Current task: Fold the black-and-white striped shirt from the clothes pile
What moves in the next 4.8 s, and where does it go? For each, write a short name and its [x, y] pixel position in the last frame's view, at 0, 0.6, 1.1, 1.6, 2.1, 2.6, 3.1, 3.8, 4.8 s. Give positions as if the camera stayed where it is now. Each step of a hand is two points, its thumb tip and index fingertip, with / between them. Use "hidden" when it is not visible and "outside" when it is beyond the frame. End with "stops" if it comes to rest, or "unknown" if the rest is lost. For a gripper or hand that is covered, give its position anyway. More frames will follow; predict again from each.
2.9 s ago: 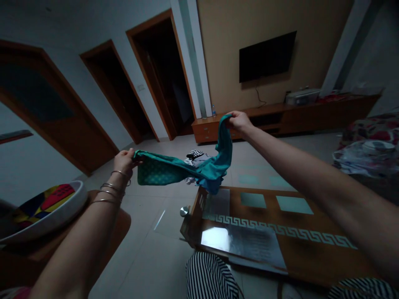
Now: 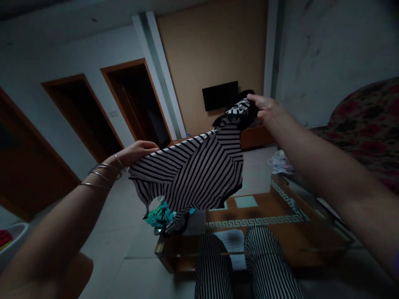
black-and-white striped shirt: [196, 170] [200, 169] [218, 241] [214, 233] [220, 224] [224, 213] [225, 180] [229, 146] [241, 208]
left hand: [160, 150]/[160, 155] [157, 153]/[159, 150] [188, 232]/[193, 234] [263, 254]/[262, 245] [214, 219]/[205, 222] [172, 192]/[171, 188] [181, 148]/[181, 149] [202, 145]/[202, 146] unknown
right hand: [244, 97]/[242, 99] [293, 109]/[283, 111] outside [228, 204]/[225, 205] [243, 191]/[243, 192] unknown

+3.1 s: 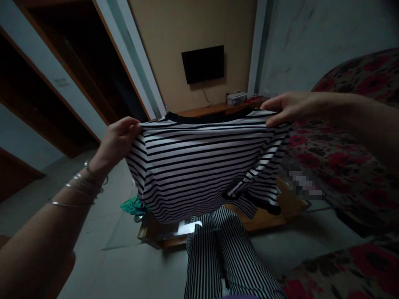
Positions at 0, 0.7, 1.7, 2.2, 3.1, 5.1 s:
black-and-white striped shirt: [203, 166] [212, 117] [222, 186] [221, 182] [221, 183] [288, 264]
left hand: [144, 129]/[144, 130] [179, 124]/[179, 125] unknown
right hand: [260, 125]/[258, 121] [241, 114]/[244, 112] [261, 179]/[255, 180] [268, 166]/[268, 169] [235, 155]/[234, 155] [326, 104]/[326, 105]

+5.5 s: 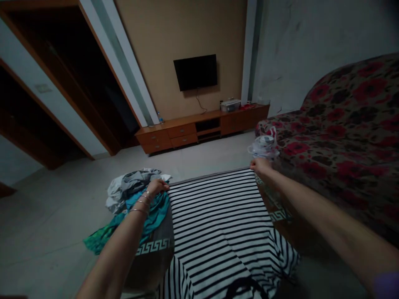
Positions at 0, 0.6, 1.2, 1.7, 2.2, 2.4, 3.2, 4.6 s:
black-and-white striped shirt: [224, 248] [214, 203] [212, 194] [213, 196] [213, 196] [213, 196] [213, 196] [214, 200]

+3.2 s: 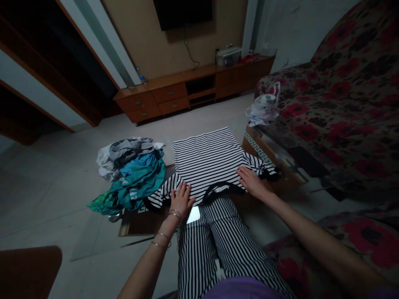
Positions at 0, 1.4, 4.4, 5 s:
left hand: [194, 198]/[192, 186] [235, 188]/[238, 184] [250, 183]/[251, 182] [240, 170]/[242, 162]
right hand: [239, 179]/[235, 171] [273, 179]/[277, 176] [265, 128]/[266, 135] [283, 152]/[283, 151]

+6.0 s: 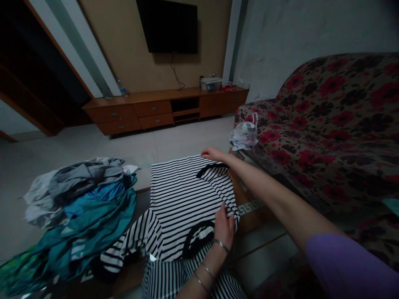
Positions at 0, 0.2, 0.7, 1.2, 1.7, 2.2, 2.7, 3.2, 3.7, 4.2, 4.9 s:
black-and-white striped shirt: [184, 203] [184, 201] [185, 202] [193, 200] [187, 194] [192, 196] [193, 198] [192, 197] [191, 200] [191, 200] [195, 204]
left hand: [232, 215]/[229, 204] [239, 216]/[236, 207] [231, 222]/[235, 218] [200, 174]/[197, 169] [204, 175]/[207, 169] [205, 165]/[205, 165] [205, 163]/[204, 163] [203, 173]/[198, 175] [189, 177]/[190, 176] [213, 185]/[210, 178] outside
right hand: [204, 159]/[202, 159] [224, 164]/[225, 166] [220, 162]/[219, 161] [222, 163]/[221, 162] [227, 165]/[225, 165] [230, 180]/[229, 181] [231, 180]/[231, 181] [230, 176]/[230, 175] [212, 182]/[211, 175] [214, 184]/[212, 177] [91, 288]/[90, 273]

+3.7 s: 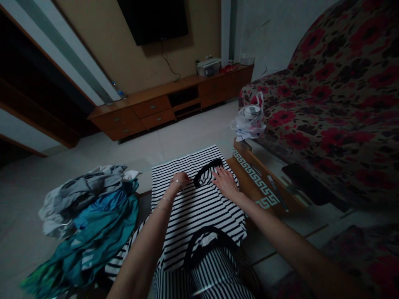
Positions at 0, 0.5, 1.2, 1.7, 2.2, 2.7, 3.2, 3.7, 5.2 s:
black-and-white striped shirt: [193, 203] [193, 203] [195, 208] [189, 211] [189, 208] [191, 208] [192, 208] [193, 207] [198, 205]
left hand: [188, 179]/[189, 178] [214, 185]/[211, 177] outside [128, 258]/[115, 248] [101, 251]/[104, 244] [98, 257]/[96, 249] [105, 269]/[101, 269] unknown
right hand: [213, 181]/[212, 174] [216, 183]/[213, 176] outside/[97, 285] [102, 238]/[101, 238] [135, 261]/[138, 255] [116, 249]/[117, 244] [118, 217]/[118, 217] [105, 227]/[100, 221] [151, 224]/[148, 223]

